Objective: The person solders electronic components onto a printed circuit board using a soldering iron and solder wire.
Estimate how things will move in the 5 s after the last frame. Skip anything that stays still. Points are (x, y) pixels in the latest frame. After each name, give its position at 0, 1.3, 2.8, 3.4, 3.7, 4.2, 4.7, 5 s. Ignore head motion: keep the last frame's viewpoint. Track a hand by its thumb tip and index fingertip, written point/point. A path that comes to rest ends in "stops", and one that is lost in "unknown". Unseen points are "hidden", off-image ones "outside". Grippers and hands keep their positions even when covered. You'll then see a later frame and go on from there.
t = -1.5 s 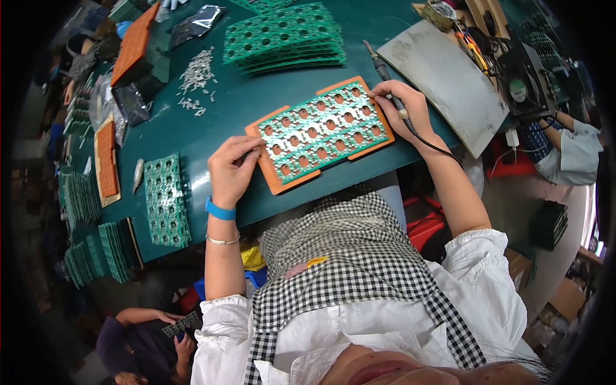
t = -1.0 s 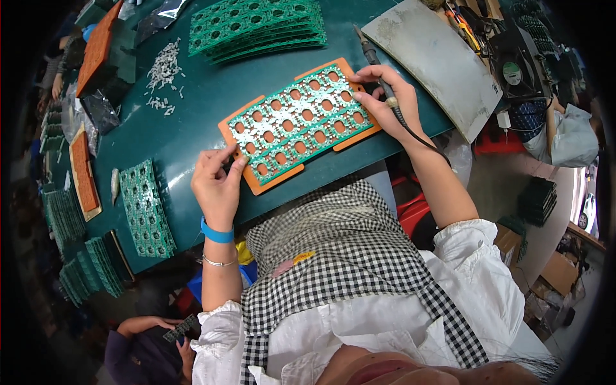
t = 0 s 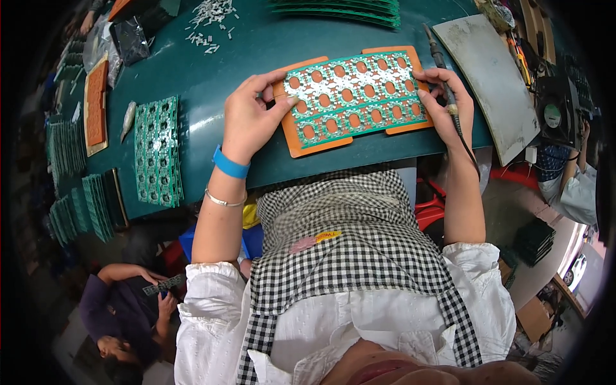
soldering iron: (444, 79) hidden (529, 153) (519, 149) (510, 146) (368, 122) (363, 124) (382, 113)
gray metal sheet: (491, 85) (464, 84) (420, 100) (504, 98) (504, 91) stops
thin solder wire: hidden (230, 88) hidden (266, 105) (266, 95) (291, 99) (296, 98) (286, 115)
left hand: (290, 99)/(283, 73) (229, 84)/(249, 78) (300, 112)/(296, 76) (255, 106)/(252, 108) (259, 102)/(255, 100) (282, 105)/(281, 106) (287, 109)/(284, 112) (283, 117)/(279, 115)
right hand: (424, 91)/(426, 73) (532, 148)/(543, 148) (515, 137)/(527, 136) (531, 164)/(537, 166) (523, 174)/(510, 133) (369, 136)/(378, 117) (364, 141)/(370, 122) (382, 132)/(392, 114)

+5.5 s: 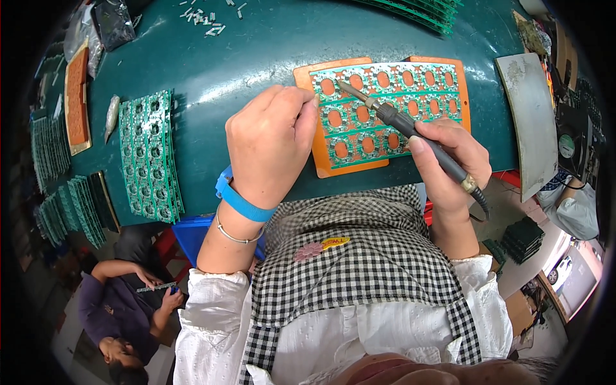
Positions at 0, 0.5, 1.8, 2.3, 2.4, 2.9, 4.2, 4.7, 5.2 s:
soldering iron: (404, 126) (399, 126) (413, 129) (436, 127) (437, 123) (425, 125) (440, 128) (425, 126) (450, 123)
thin solder wire: (321, 95) (320, 93) (337, 94) (337, 103) (345, 93) (349, 84) (342, 90) (350, 91) (376, 86)
left hand: (309, 103)/(306, 104) (310, 97)/(308, 96) (327, 104)/(324, 100) (329, 110)/(326, 105) (334, 96)/(332, 93) (339, 89)/(337, 86) (331, 97)/(330, 93) (337, 95)/(335, 91) (364, 94)/(363, 89)
right hand: (411, 140)/(420, 123) (408, 140)/(417, 127) (425, 141)/(435, 131) (445, 140)/(453, 132) (449, 134)/(456, 125) (433, 135)/(441, 124) (452, 141)/(462, 132) (435, 135)/(444, 125) (453, 133)/(468, 129)

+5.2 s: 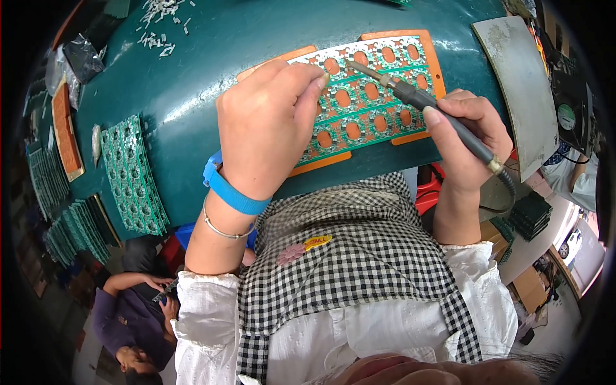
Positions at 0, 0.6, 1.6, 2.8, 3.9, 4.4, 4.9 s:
soldering iron: (422, 100) (413, 105) (420, 111) (430, 108) (459, 108) (452, 105) (462, 109)
thin solder wire: (330, 74) (336, 72) (346, 72) (359, 72) (372, 67) (375, 65) (390, 67)
left hand: (319, 84)/(316, 80) (324, 82)/(324, 75) (333, 78)/(335, 72) (345, 75)/(346, 69) (359, 71)/(357, 67) (367, 69)/(366, 66) (380, 70)/(378, 66)
right hand: (427, 111)/(444, 105) (418, 114)/(434, 107) (422, 118)/(438, 111) (435, 117)/(449, 115) (465, 114)/(476, 113) (454, 111)/(465, 107) (465, 112)/(476, 112)

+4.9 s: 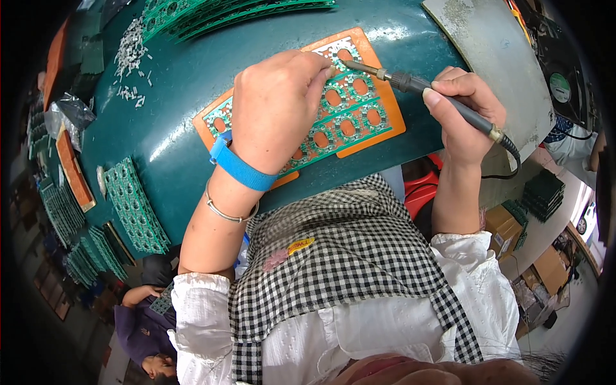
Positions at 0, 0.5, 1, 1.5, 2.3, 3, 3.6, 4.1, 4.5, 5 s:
soldering iron: (422, 89) (416, 90) (434, 81) (427, 79) (439, 110) (436, 120) (431, 118) (410, 118) (414, 120) (398, 128)
thin solder wire: (335, 66) (337, 69) (339, 55) (338, 53) (349, 85) (335, 96) (340, 109) (325, 94) (329, 106) (321, 104)
left hand: (326, 72)/(323, 69) (331, 77)/(326, 74) (333, 60)/(329, 56) (330, 58)/(327, 56) (341, 91)/(337, 89) (327, 103)/(325, 102) (323, 116)/(319, 116) (317, 102)/(314, 99) (318, 113)/(315, 110) (313, 111)/(309, 107)
right hand: (426, 92)/(437, 88) (424, 94)/(435, 92) (440, 83)/(450, 80) (431, 80)/(442, 77) (445, 117)/(455, 113) (444, 124)/(456, 121) (438, 124)/(449, 121) (414, 120)/(428, 119) (417, 124)/(431, 123) (400, 134)/(416, 131)

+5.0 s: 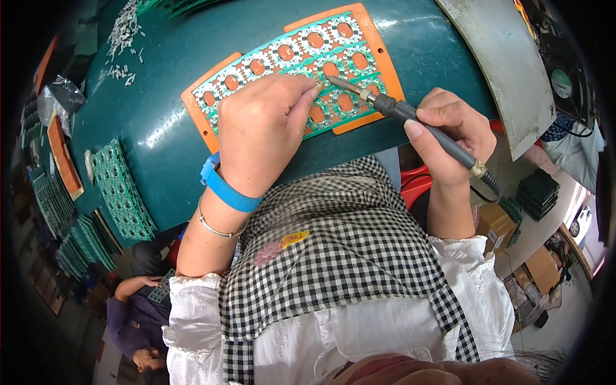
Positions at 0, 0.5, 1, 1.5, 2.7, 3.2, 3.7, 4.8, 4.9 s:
soldering iron: (406, 115) (412, 108) (395, 106) (395, 115) (371, 115) (382, 118) (363, 127) (361, 122) (355, 127)
thin solder wire: (322, 84) (293, 93) (308, 82) (286, 98) (283, 95) (271, 114) (285, 110) (262, 122) (255, 120)
left hand: (314, 92)/(309, 87) (283, 105)/(279, 101) (299, 89)/(298, 82) (280, 107)/(278, 103) (272, 103)/(271, 97) (261, 121)/(260, 112) (272, 116)/(270, 109) (253, 130)/(249, 125) (248, 128)/(244, 121)
right hand: (408, 120)/(426, 118) (425, 116)/(441, 112) (400, 111)/(417, 108) (404, 119)/(421, 115) (374, 122)/(393, 116) (384, 127)/(402, 119) (367, 135)/(385, 129) (365, 133)/(383, 125) (362, 137)/(378, 126)

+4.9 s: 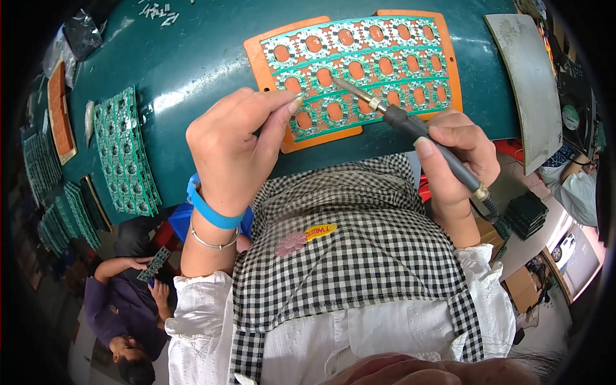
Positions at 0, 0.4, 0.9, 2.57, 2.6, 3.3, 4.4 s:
soldering iron: (410, 127) (391, 130) (391, 121) (397, 130) (396, 133) (370, 151) (383, 141)
thin solder wire: (304, 96) (313, 91) (283, 93) (276, 113) (276, 113) (291, 119) (301, 109)
left hand: (293, 103)/(293, 95) (300, 96)/(299, 87) (272, 101)/(267, 99) (268, 121)/(264, 120) (267, 122)/(264, 120) (278, 126)/(276, 124) (289, 117)/(286, 116)
right hand: (414, 137)/(433, 131) (392, 142)/(413, 136) (399, 137)/(421, 127) (405, 145)/(424, 136) (404, 148)/(423, 140) (374, 163)/(395, 157) (386, 155)/(406, 148)

